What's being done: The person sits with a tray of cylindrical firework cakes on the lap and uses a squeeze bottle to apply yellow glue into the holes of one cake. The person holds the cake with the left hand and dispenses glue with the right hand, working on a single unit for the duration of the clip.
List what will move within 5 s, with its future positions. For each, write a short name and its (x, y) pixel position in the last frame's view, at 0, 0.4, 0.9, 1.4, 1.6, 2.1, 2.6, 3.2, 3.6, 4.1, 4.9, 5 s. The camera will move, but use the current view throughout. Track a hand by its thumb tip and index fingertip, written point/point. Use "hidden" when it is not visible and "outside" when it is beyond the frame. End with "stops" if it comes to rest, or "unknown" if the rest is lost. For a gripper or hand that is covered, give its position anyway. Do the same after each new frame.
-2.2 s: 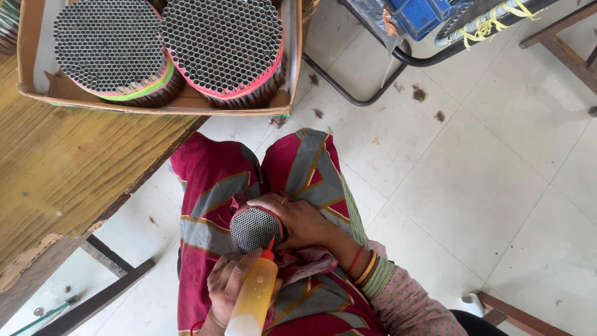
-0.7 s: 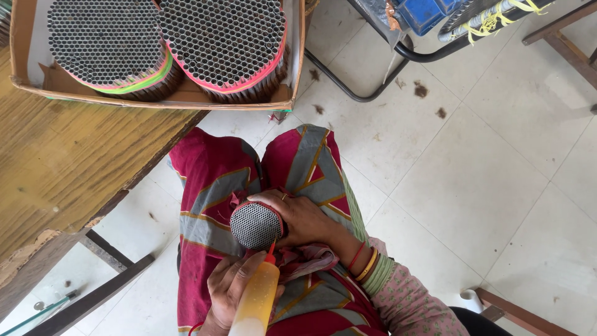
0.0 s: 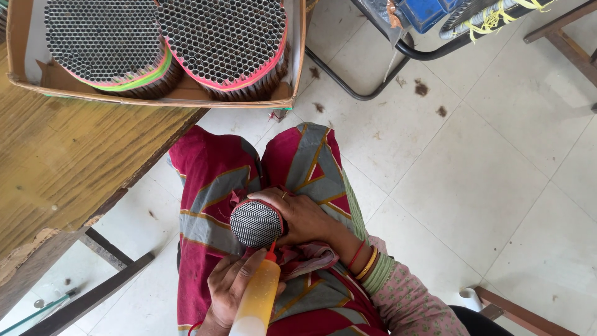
squeeze bottle of yellow glue with red nozzle: (257, 296) (258, 297) (260, 293) (262, 294) (263, 293) (262, 296) (264, 295) (248, 281) (253, 282) stops
left hand: (284, 281)/(265, 262) (284, 280)/(266, 265) (286, 275)/(267, 255) (288, 277)/(269, 259) (290, 275)/(270, 255) (290, 279)/(269, 254) (289, 279)/(269, 254) (279, 261)/(259, 247) (282, 261)/(265, 249) stops

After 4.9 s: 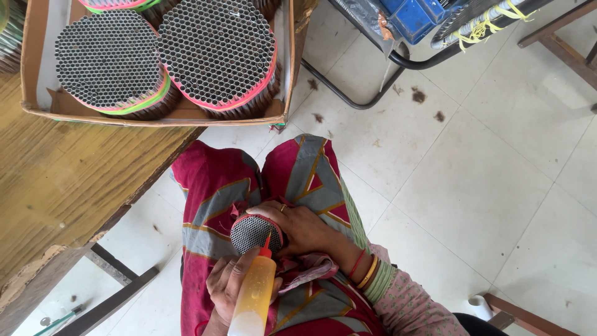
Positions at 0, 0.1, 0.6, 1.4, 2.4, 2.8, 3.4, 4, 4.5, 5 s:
squeeze bottle of yellow glue with red nozzle: (254, 294) (254, 294) (255, 294) (256, 297) (256, 299) (256, 302) (257, 303) (255, 305) stops
left hand: (281, 272)/(266, 263) (281, 273)/(264, 261) (282, 275)/(265, 263) (282, 278)/(259, 252) (284, 280)/(261, 264) (283, 282)/(262, 270) (283, 284)/(260, 266) (282, 289)/(259, 268) (283, 292)/(259, 266) (283, 294)/(260, 268)

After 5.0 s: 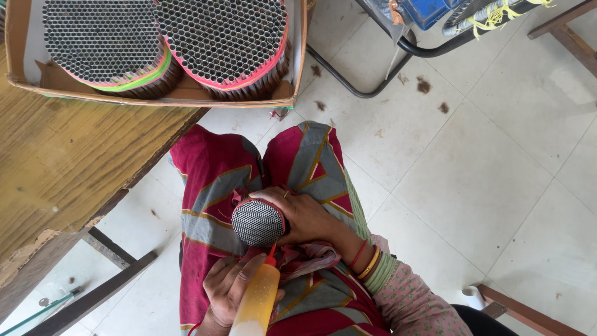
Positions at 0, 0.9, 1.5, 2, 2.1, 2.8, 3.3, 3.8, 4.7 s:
squeeze bottle of yellow glue with red nozzle: (257, 300) (248, 275) (251, 279) (252, 280) (253, 280) (254, 281) (254, 283) (256, 284) (256, 290)
left hand: (285, 285)/(262, 258) (277, 255)/(253, 233) (281, 261)/(260, 243) (281, 262)/(264, 249) (281, 261)/(264, 250) (283, 265)/(263, 248) (283, 265)/(264, 252) (284, 266)/(262, 245) (285, 274)/(263, 256)

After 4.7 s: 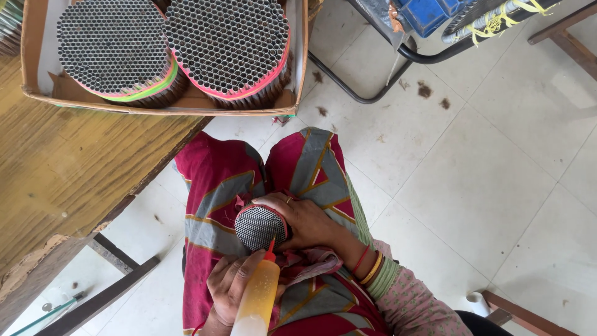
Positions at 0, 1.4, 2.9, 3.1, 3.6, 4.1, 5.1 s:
squeeze bottle of yellow glue with red nozzle: (257, 298) (257, 301) (255, 306) (257, 305) (258, 305) (242, 288) (250, 280)
left hand: (286, 282)/(264, 264) (285, 285)/(263, 267) (284, 292)/(260, 264) (284, 292)/(261, 261) (286, 293)/(265, 269) (273, 269)/(256, 255) (281, 263)/(262, 248)

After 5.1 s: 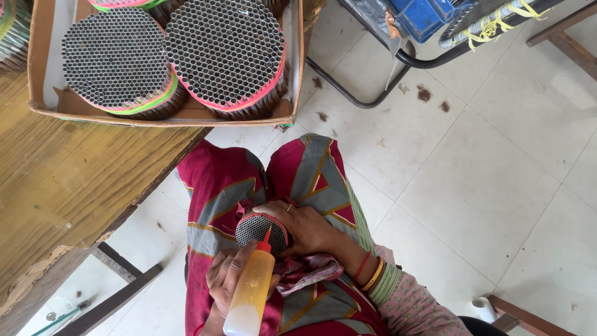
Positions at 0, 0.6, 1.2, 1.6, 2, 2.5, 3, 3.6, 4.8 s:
squeeze bottle of yellow glue with red nozzle: (251, 290) (251, 291) (253, 292) (254, 293) (253, 296) (255, 294) (255, 294) (253, 300) (257, 301)

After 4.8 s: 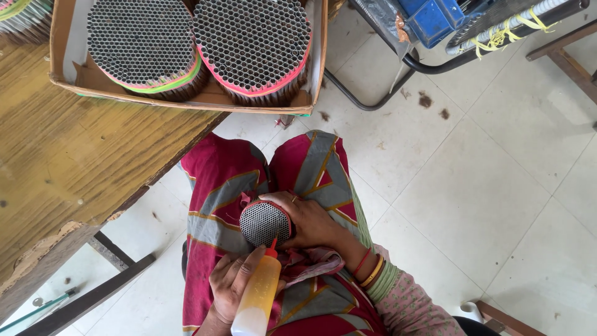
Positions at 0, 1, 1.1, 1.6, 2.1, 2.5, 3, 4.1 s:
left hand: (284, 277)/(263, 249) (286, 285)/(263, 256) (286, 286)/(264, 259) (286, 290)/(263, 259) (285, 290)/(264, 263) (284, 291)/(262, 259) stops

